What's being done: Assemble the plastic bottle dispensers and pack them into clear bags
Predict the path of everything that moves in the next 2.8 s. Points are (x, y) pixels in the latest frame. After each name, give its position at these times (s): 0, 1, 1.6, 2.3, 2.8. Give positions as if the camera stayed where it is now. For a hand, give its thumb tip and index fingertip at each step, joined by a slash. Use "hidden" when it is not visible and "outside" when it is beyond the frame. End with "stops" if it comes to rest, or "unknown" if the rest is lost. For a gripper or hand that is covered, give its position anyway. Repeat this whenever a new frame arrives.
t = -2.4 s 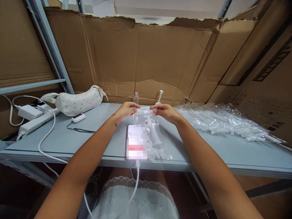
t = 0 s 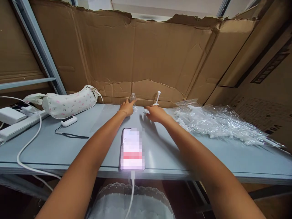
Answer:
small clear plastic bottle: (133, 100) (130, 105) (132, 112) stops
small white dispenser cap: (146, 111) (136, 108) (142, 110) (142, 111) (143, 112)
left hand: (132, 110)/(135, 101) (131, 111)/(136, 104) (132, 116)/(138, 107) (132, 115)/(134, 107) (131, 119)/(136, 111)
right hand: (147, 114)/(145, 109) (141, 114)/(138, 110) (142, 107)/(141, 109) (143, 107)/(144, 113) (142, 105)/(145, 116)

